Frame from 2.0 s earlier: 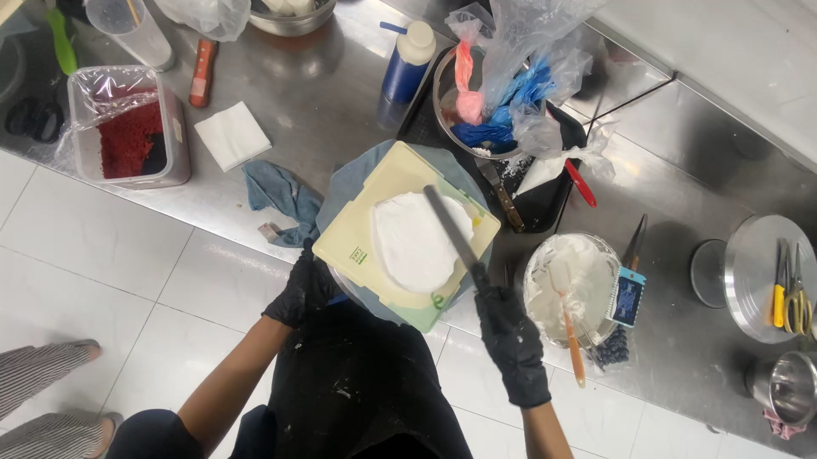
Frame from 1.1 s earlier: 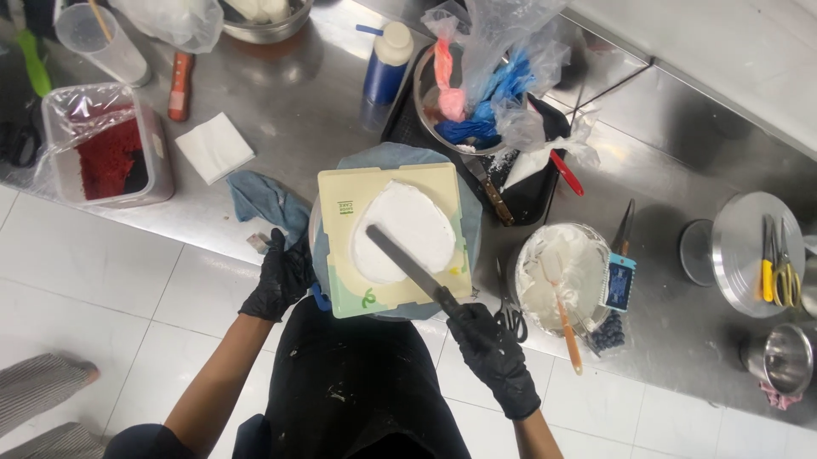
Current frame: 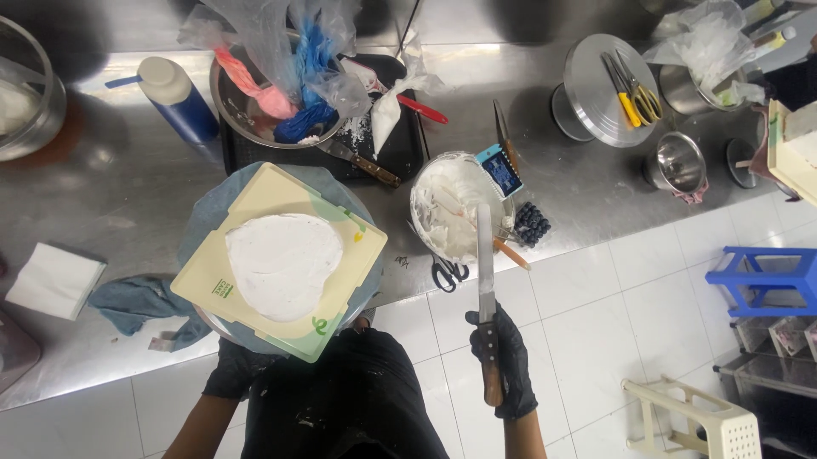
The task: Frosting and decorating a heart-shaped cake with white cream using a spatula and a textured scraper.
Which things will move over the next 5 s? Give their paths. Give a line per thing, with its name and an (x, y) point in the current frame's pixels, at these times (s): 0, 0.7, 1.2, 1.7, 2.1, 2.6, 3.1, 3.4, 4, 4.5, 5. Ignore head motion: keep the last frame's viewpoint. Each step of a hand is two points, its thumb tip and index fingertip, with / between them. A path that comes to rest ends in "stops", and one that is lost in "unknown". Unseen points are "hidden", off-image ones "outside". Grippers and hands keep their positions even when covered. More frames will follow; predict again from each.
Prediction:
long icing spatula with wooden handle: (488, 303) (483, 217) (472, 222) stops
light blue serrated scraper: (499, 170) (499, 170) (499, 170) (484, 184) (479, 180) (473, 188) (503, 183) (501, 206) (510, 214) (525, 222) (506, 221)
dark blue patterned card: (502, 173) (502, 173) (502, 173) (482, 192) (485, 188) (517, 165) (474, 192) (562, 147) (515, 171) (549, 174) (527, 188)
left hand: (291, 331)/(267, 290) (307, 323)/(283, 297) (329, 342)/(350, 334) (503, 258)/(499, 236) (475, 234)/(475, 228) (472, 227)/(468, 234) (486, 234)/(473, 237) (481, 240)/(471, 239) (496, 244)/(491, 239) (479, 240)/(504, 222) (470, 240)/(491, 217)
right hand: (497, 317)/(479, 302) (492, 247)/(494, 229) (512, 172)/(507, 166) (505, 202)/(501, 195) (501, 215)/(498, 202) (542, 189)/(549, 173) (518, 206)/(521, 192) (605, 166)/(607, 154) (556, 193)/(562, 178) (601, 171)/(593, 161) (576, 188)/(564, 178)

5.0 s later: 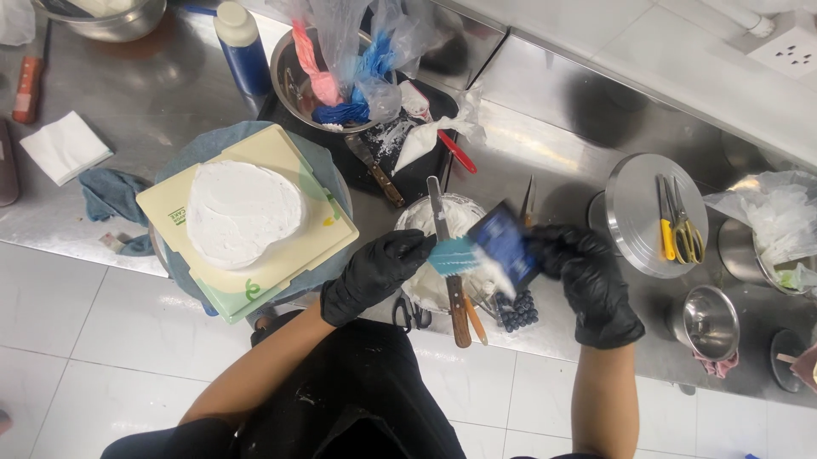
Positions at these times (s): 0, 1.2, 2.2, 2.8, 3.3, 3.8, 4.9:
heart-shaped white cake on a pale yellow board: (244, 213) (244, 213) (209, 195) (207, 192) (217, 182) (221, 181) (212, 179)
cake turntable covered with blue-grey cloth: (249, 217) (249, 217) (216, 198) (213, 196) (213, 195) (220, 198) (220, 200)
light blue serrated scraper: (456, 258) (336, 259) (321, 238) (321, 235) (337, 225) (328, 212) (325, 212)
dark blue patterned card: (506, 247) (464, 230) stops
left hand: (409, 257)/(434, 240) (233, 311)/(249, 305) (140, 253)/(190, 247) (129, 254)/(189, 243) (135, 255)/(189, 243) (165, 261)/(209, 249) (151, 261)/(199, 251)
right hand: (532, 251)/(525, 238) (335, 282)/(334, 276) (306, 258)/(306, 248) (299, 252)/(299, 247) (315, 249)/(313, 239) (304, 241)/(301, 228) (299, 234)/(302, 235)

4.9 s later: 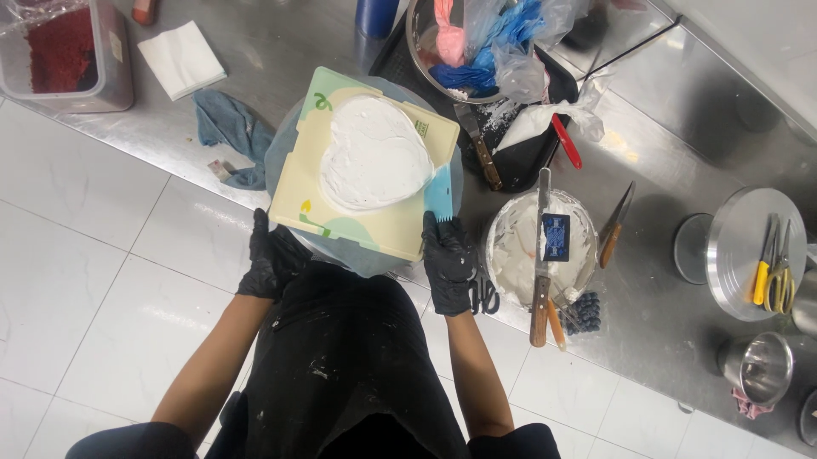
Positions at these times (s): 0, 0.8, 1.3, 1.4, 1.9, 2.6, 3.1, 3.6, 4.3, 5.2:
heart-shaped white cake on a pale yellow board: (373, 156) (366, 166) (375, 175) (376, 176) (379, 174) (386, 167) (388, 160) (377, 152) (370, 159) (383, 173)
light blue serrated scraper: (439, 194) (427, 214) (434, 215) (433, 213) (442, 205) (460, 208) (446, 197) (445, 223) (427, 197) (438, 212)
left hand: (259, 209)/(300, 205) (290, 215)/(318, 207) (302, 219)/(321, 210) (300, 217)/(327, 210) (266, 207)/(305, 203) (266, 207)/(306, 209) (272, 210)/(313, 208) (279, 218)/(309, 211) (249, 209)/(294, 200) (295, 214)/(324, 206)
right hand: (428, 222)/(431, 223) (422, 245)/(421, 234) (422, 244)/(424, 232) (420, 240)/(423, 232) (441, 231)/(439, 226) (456, 233)/(457, 232) (439, 228)/(438, 225) (439, 250)/(440, 244) (425, 231)/(423, 221) (428, 240)/(431, 232)

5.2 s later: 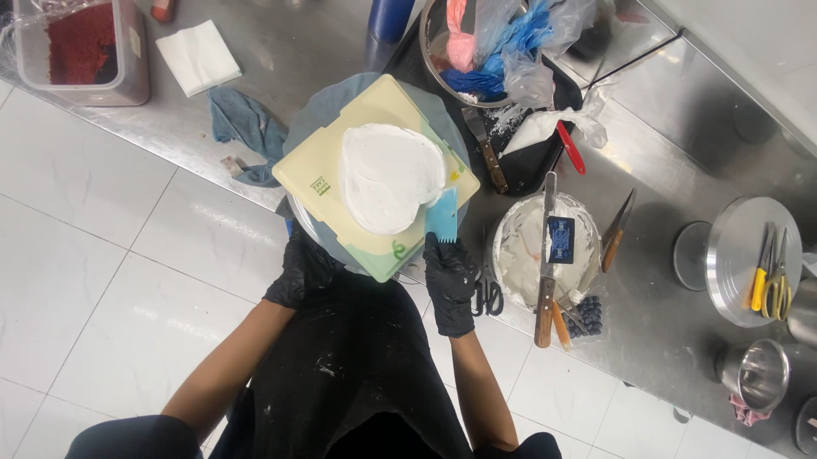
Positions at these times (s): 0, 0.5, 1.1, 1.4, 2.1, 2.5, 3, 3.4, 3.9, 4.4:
heart-shaped white cake on a pale yellow board: (388, 176) (391, 177) (401, 169) (400, 164) (387, 156) (382, 161) (376, 169) (384, 175) (391, 178) (397, 175)
light blue serrated scraper: (442, 215) (449, 213) (470, 212) (462, 208) (451, 209) (442, 195) (439, 221) (443, 219) (448, 213) (463, 221)
left hand: (299, 214)/(327, 208) (264, 204)/(307, 195) (276, 205)/(315, 197) (306, 222)/(329, 216) (286, 215)/(316, 207) (296, 220)/(319, 212) (288, 216)/(316, 207) (310, 222)/(324, 211) (260, 203)/(305, 196) (294, 215)/(330, 214)
right hand: (431, 244)/(434, 236) (454, 232)/(454, 226) (465, 238)/(468, 232) (453, 235)/(457, 231) (443, 238)/(446, 233) (437, 227)/(438, 224) (436, 251)/(437, 245) (436, 248)/(439, 240) (448, 242)/(448, 235) (460, 245)/(461, 245)

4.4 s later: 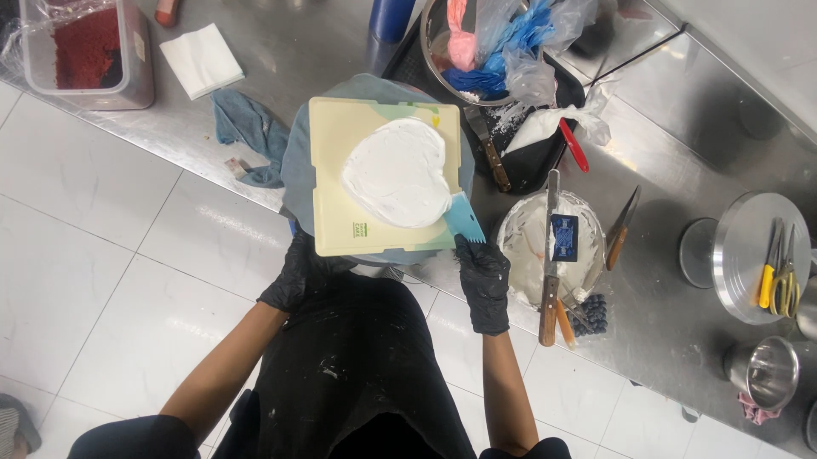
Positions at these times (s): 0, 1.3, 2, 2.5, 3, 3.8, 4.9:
heart-shaped white cake on a pale yellow board: (397, 173) (385, 158) (392, 166) (401, 174) (410, 181) (417, 201) (413, 203)
cake turntable covered with blue-grey cloth: (378, 172) (377, 181) (382, 185) (390, 191) (384, 190) (396, 194) (407, 195)
light blue serrated scraper: (463, 218) (463, 250) (522, 300) (492, 321) (485, 257) (400, 207) (383, 222)
left hand: (294, 216)/(330, 213) (291, 220)/(319, 212) (356, 240)/(363, 228) (349, 229)/(360, 219) (300, 226)/(324, 219) (294, 218)/(326, 212) (302, 223)/(338, 221)
right hand: (460, 243)/(461, 242) (457, 274)/(462, 283) (528, 319)/(534, 307) (499, 335)/(501, 329) (509, 252)/(528, 222) (411, 200)/(411, 179) (404, 205)/(410, 183)

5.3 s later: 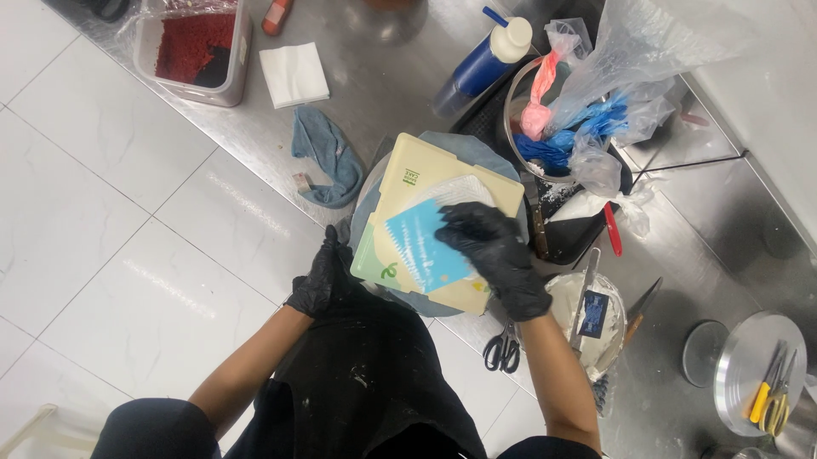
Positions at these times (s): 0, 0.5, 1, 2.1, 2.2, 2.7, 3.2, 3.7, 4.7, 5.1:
light blue serrated scraper: (426, 245) (440, 214) (481, 179) (434, 227) (466, 211) (512, 215) (457, 232) (451, 237) (520, 221) (517, 224)
left hand: (331, 229)/(358, 238) (326, 221)/(364, 230) (321, 217)/(358, 225) (334, 221)/(365, 225) (323, 216)/(360, 220) (312, 210)/(354, 215) (321, 209)/(357, 217) (333, 216)/(361, 217) (317, 218)/(361, 228) (309, 207)/(349, 213)
right hand: (451, 234)/(459, 215) (447, 211)/(453, 196) (494, 170)/(504, 157) (456, 218)/(465, 200) (481, 209)/(490, 194) (519, 213)/(531, 201) (474, 225)/(488, 213) (466, 232)/(476, 219) (536, 219)/(551, 214) (523, 222)/(536, 214)

